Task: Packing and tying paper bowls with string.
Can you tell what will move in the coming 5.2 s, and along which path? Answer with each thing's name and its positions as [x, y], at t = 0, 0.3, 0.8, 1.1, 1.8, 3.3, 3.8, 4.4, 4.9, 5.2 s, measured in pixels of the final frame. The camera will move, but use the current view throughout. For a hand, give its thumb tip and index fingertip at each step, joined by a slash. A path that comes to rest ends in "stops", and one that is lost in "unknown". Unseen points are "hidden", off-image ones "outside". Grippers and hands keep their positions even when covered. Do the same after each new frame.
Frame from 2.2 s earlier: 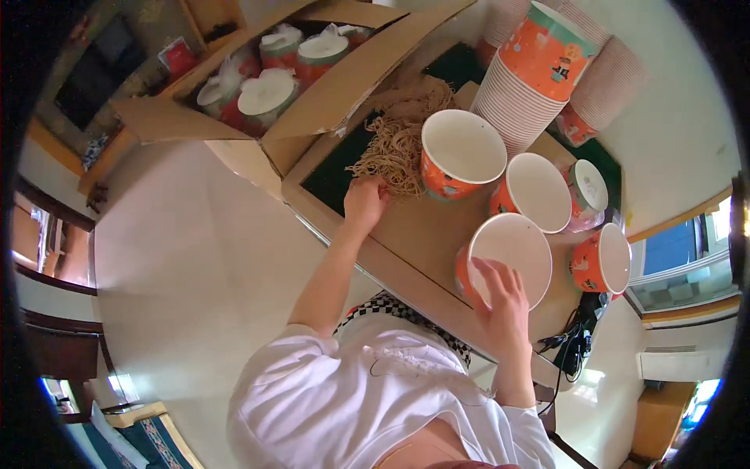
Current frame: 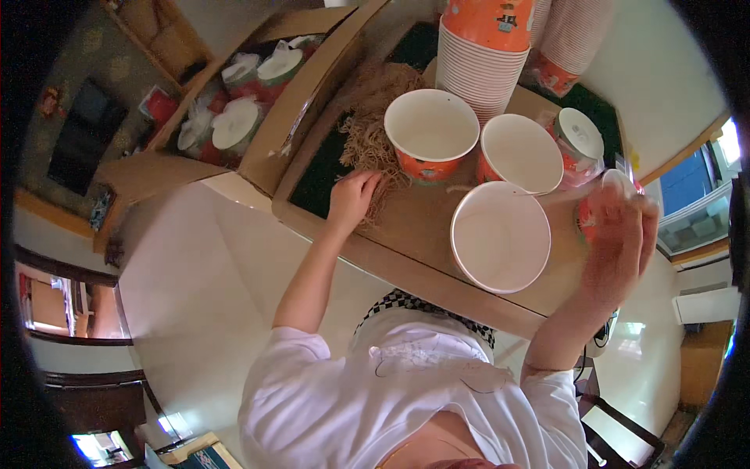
piece of tan twine: [469, 189] [538, 254] [574, 277] [587, 279] [552, 280] [499, 282] [499, 288] stops
left hand: [378, 179]/[378, 176] [496, 221]/[510, 200] [550, 282]/[558, 272] [551, 283]/[549, 280] [486, 260]/[489, 257] [496, 284]/[501, 280] [490, 262]/[482, 280] [491, 248]/[481, 268] [499, 258]/[488, 274] [497, 261]/[490, 266]
right hand: [634, 206]/[627, 203] [570, 266]/[576, 257] [588, 281]/[595, 272] [622, 281]/[623, 277] [645, 277]/[645, 272] [502, 284]/[506, 261] [512, 273]/[516, 271] [511, 271]/[511, 264] [508, 269]/[509, 265] [503, 269]/[506, 265]

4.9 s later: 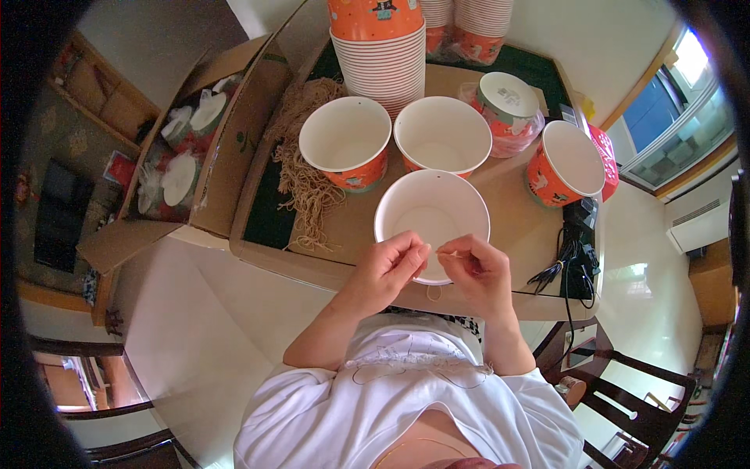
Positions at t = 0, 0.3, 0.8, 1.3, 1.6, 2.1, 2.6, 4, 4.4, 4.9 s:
orange paper bowl with white inside: [431, 225] [431, 225] [431, 225] [431, 225] [431, 225] [431, 225] [432, 229] [384, 229] stops
piece of tan twine: [435, 279] [435, 280] [436, 280] [436, 280] [435, 280] [437, 280] [491, 243] [447, 270] stops
left hand: [426, 249]/[420, 268] [425, 253]/[420, 260] [431, 251]/[427, 269] [428, 254]/[426, 258] [429, 256]/[425, 259] [439, 260]/[434, 257] [451, 288]/[454, 280] [425, 264]/[429, 232] [409, 261]/[419, 235] [415, 262]/[423, 237]
right hand: [444, 258]/[444, 253] [438, 259]/[440, 254] [442, 256]/[444, 252] [440, 258]/[441, 253] [439, 259]/[441, 254] [455, 254]/[456, 253] [497, 237]/[502, 236] [447, 237]/[447, 232] [438, 245]/[438, 239] [435, 247]/[437, 243]

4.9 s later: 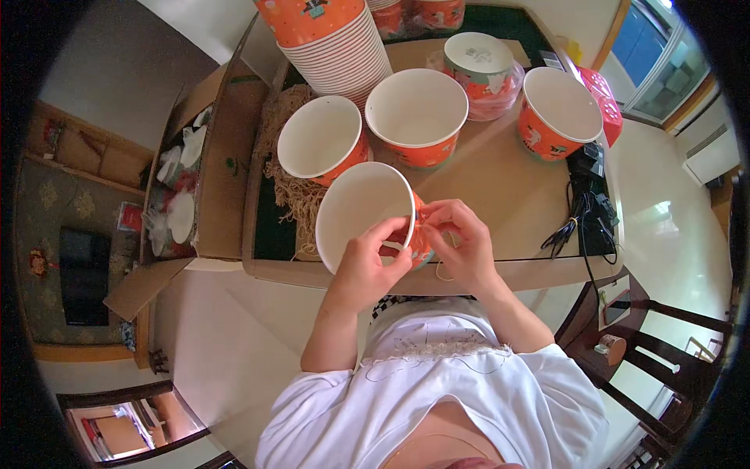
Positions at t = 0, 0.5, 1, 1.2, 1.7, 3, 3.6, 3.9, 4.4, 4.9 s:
orange paper bowl with white inside: [370, 219] [374, 222] [384, 222] [394, 216] [375, 217] [396, 214] [398, 205] [397, 205] [386, 209] [382, 209]
piece of tan twine: [444, 256] [444, 258] [438, 251] [434, 242] [412, 232] [454, 225] [444, 209] [447, 210] [435, 215] [435, 211]
left hand: [409, 251]/[413, 223] [416, 237]/[422, 225] [418, 214]/[417, 217] [418, 210]/[425, 215] [417, 203]/[421, 203] [446, 251]/[456, 238] [439, 231]/[448, 218] [444, 222]/[441, 216] [428, 206]/[433, 216] [429, 217]/[434, 215]
right hand: [429, 230]/[430, 226] [432, 232]/[436, 225] [444, 247]/[445, 238] [426, 279]/[414, 268] [432, 221]/[430, 207] [447, 198]/[449, 198] [446, 195]/[446, 195] [449, 202]/[448, 201] [441, 220]/[440, 208] [441, 223]/[437, 209]

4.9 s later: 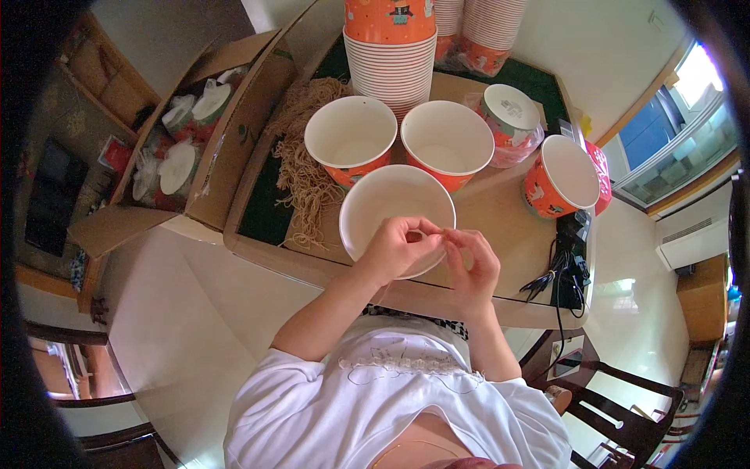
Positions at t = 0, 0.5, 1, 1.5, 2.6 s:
left hand: [439, 238]/[442, 238] [439, 241]/[443, 236] [438, 241]/[438, 237] [436, 242]/[438, 237] [426, 236]/[427, 220]

